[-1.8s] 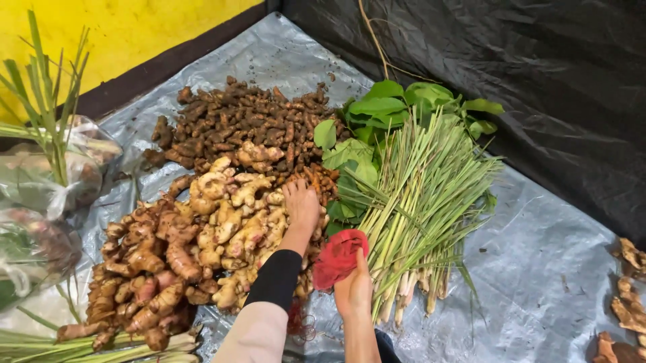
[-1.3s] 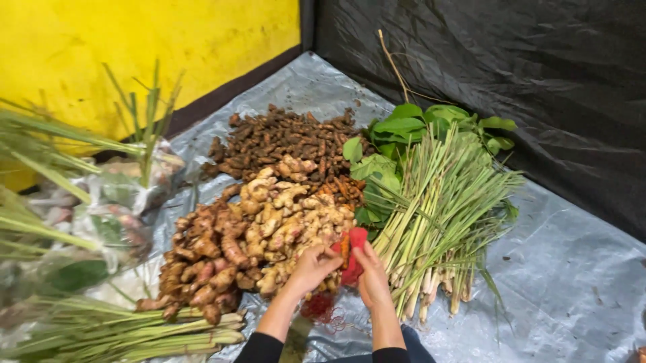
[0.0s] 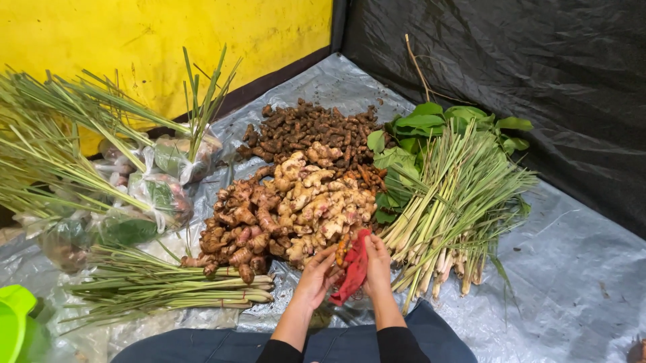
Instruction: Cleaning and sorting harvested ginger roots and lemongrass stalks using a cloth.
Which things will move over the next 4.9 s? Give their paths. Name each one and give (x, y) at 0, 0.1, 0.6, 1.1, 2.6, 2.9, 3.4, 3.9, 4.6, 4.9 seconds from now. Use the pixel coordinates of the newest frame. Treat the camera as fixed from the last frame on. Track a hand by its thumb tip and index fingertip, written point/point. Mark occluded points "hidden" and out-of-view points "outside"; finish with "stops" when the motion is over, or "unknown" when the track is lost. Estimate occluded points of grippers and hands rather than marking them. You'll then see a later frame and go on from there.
red cloth: (353, 268) (352, 268) (354, 266) (345, 271) (345, 268) (344, 269) (340, 273) (343, 286) (351, 310) (355, 322)
small orange turmeric root: (341, 252) (339, 250) (344, 253) hidden (336, 255) (328, 249) (331, 248) (329, 260) (341, 288) (341, 298)
left hand: (333, 257)/(336, 248) (332, 255)/(334, 246) (337, 261)/(340, 254) (338, 266)/(337, 255) (335, 266)/(336, 256) (325, 257)/(325, 248) (332, 263)/(327, 249) (335, 270)/(325, 253) (350, 292)/(330, 271) (348, 302)/(337, 289)
right hand: (369, 239)/(363, 234) (360, 242)/(362, 230) (369, 235)/(359, 231) (348, 255)/(347, 240) (348, 243)/(345, 242) (347, 242)/(337, 243) (339, 249)/(340, 247) (333, 266)/(335, 263) (362, 289)/(356, 276) (359, 301)/(354, 296)

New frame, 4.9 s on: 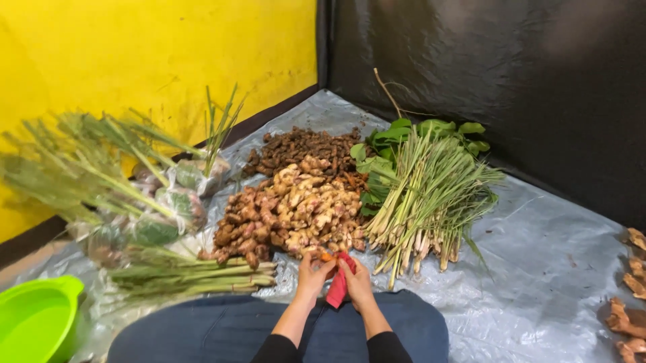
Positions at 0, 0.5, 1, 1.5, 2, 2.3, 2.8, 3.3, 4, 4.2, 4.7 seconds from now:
red cloth: (339, 279) (356, 244) (352, 242) (367, 236) (378, 229) (379, 228) (373, 223) (372, 214) stops
small orange turmeric root: (326, 257) (341, 226) (342, 221) (348, 221) (354, 220) stops
left hand: (333, 263)/(324, 254) (340, 229)/(332, 226) (343, 225)/(336, 223) (349, 225)/(351, 215) (371, 224)/(371, 215) (360, 204)/(358, 190) (354, 194)/(355, 193) (348, 201)/(350, 193) (358, 210)/(370, 198) (356, 203)/(365, 199) (365, 215)/(363, 191)
right hand: (341, 262)/(338, 260) (365, 228)/(362, 226) (358, 227)/(362, 226) (378, 222)/(372, 222) (389, 219)/(382, 216) (388, 218)/(380, 215) (385, 213)/(379, 209) (387, 209)/(383, 204) (387, 209)/(384, 204) stops

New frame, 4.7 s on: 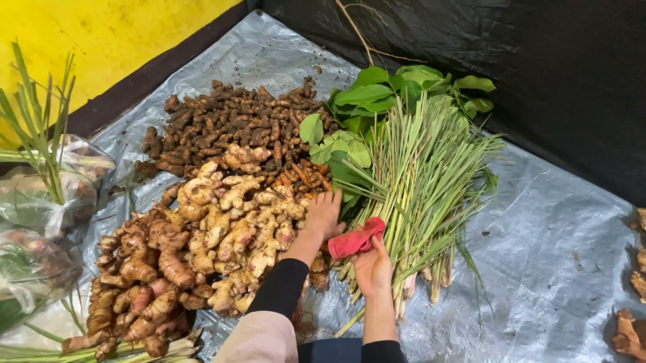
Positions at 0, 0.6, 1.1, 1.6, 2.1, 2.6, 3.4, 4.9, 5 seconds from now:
red cloth: (355, 239) (353, 238) (349, 250) (311, 305) (301, 327) (293, 331) (295, 327) (270, 329) (267, 326)
left hand: (343, 226)/(338, 191) (300, 179)/(300, 167) (304, 196)/(301, 192) (302, 310)/(304, 301) (293, 341)/(295, 327) (278, 330)/(283, 317) (283, 336)/(288, 321) (257, 340)/(259, 326) (250, 335)/(254, 324)
right hand: (375, 237)/(375, 224) (370, 240)/(375, 220) (367, 246)/(370, 225) (301, 295)/(326, 273) (309, 308)/(311, 306) (291, 315)/(291, 306) (301, 307)/(293, 306) (261, 314)/(273, 301) (262, 312)/(272, 302)

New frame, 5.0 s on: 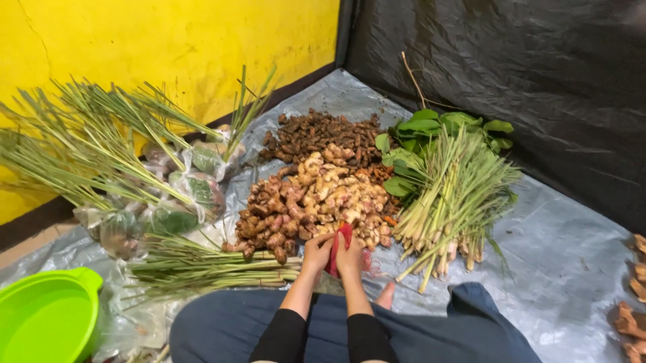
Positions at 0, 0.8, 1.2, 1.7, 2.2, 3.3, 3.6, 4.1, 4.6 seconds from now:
red cloth: (339, 247) (340, 237) (359, 238) (372, 226) (394, 219) (397, 223) (380, 232) (387, 235) (391, 217)
small brownish turmeric root: hidden hidden (347, 224) (361, 219) (368, 225) hidden hidden hidden hidden
left hand: (335, 240)/(336, 236) (332, 214)/(332, 216) (349, 223)/(347, 219) (355, 227)/(354, 221) (363, 228)/(357, 228) (387, 224)/(385, 222) (371, 216)/(376, 223) (373, 221)/(377, 223) (377, 197)/(377, 192)
right hand: (339, 234)/(343, 235) (342, 220)/(342, 222) (359, 216)/(363, 217) (380, 207)/(373, 215) (399, 198)/(398, 207) (412, 218)/(416, 214) (401, 227)/(401, 228) (400, 223)/(394, 224) (411, 205)/(399, 209)

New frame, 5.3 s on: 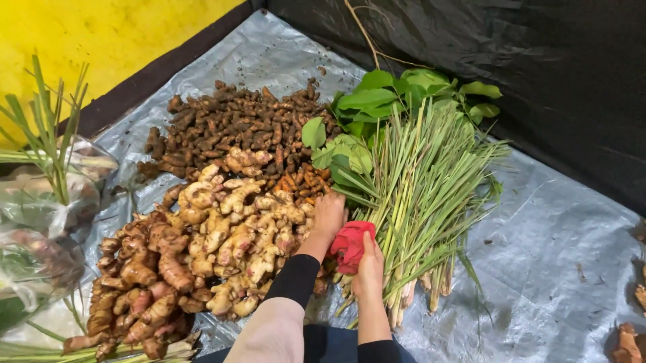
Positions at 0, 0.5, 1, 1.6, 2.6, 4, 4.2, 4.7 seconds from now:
red cloth: (350, 245) (351, 243) (347, 238) (344, 237) (316, 275) (292, 351) (298, 361) (279, 353)
small orange-brown turmeric root: hidden hidden hidden hidden (297, 262) (308, 342) hidden hidden
left hand: (343, 212)/(342, 202) (344, 201)/(335, 186) (322, 196)/(319, 181) (322, 188)/(316, 179) (302, 280)/(294, 261) (273, 342)/(278, 338) (296, 362)/(289, 349) outside/(271, 345)
right hand: (368, 235)/(359, 230) (371, 234)/(363, 230) (368, 232)/(367, 228) (365, 227)/(364, 224) (319, 269)/(323, 246) (322, 316)/(307, 317) (304, 340)/(289, 342) (289, 328)/(295, 311)

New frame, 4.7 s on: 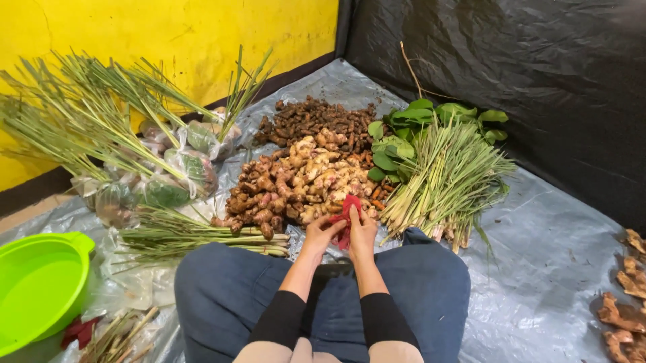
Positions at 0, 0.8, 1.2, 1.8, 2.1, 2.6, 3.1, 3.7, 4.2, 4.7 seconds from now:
red cloth: (345, 222) (342, 221) (348, 214) (337, 221) (346, 217) (383, 198) (358, 197) (342, 205) (371, 195) (372, 197)
small orange-brown turmeric root: hidden hidden (337, 206) (346, 210) (350, 211) hidden hidden hidden hidden hidden
left hand: (349, 223)/(340, 218) (339, 218)/(334, 218) (333, 210)/(332, 208) (329, 224)/(331, 215) (334, 221)/(328, 206) (327, 219)/(325, 212) (340, 198)/(334, 196) (332, 198)/(333, 194) (359, 173)/(354, 166) (368, 178)/(367, 173)
right hand: (354, 205)/(355, 203) (352, 205)/(345, 215) (364, 194)/(347, 195) (347, 206)/(335, 209) (361, 206)/(351, 204) (391, 199)/(391, 196) (379, 197)/(370, 192) (355, 201)/(348, 194) (377, 195)/(376, 191) (379, 199)/(378, 193)

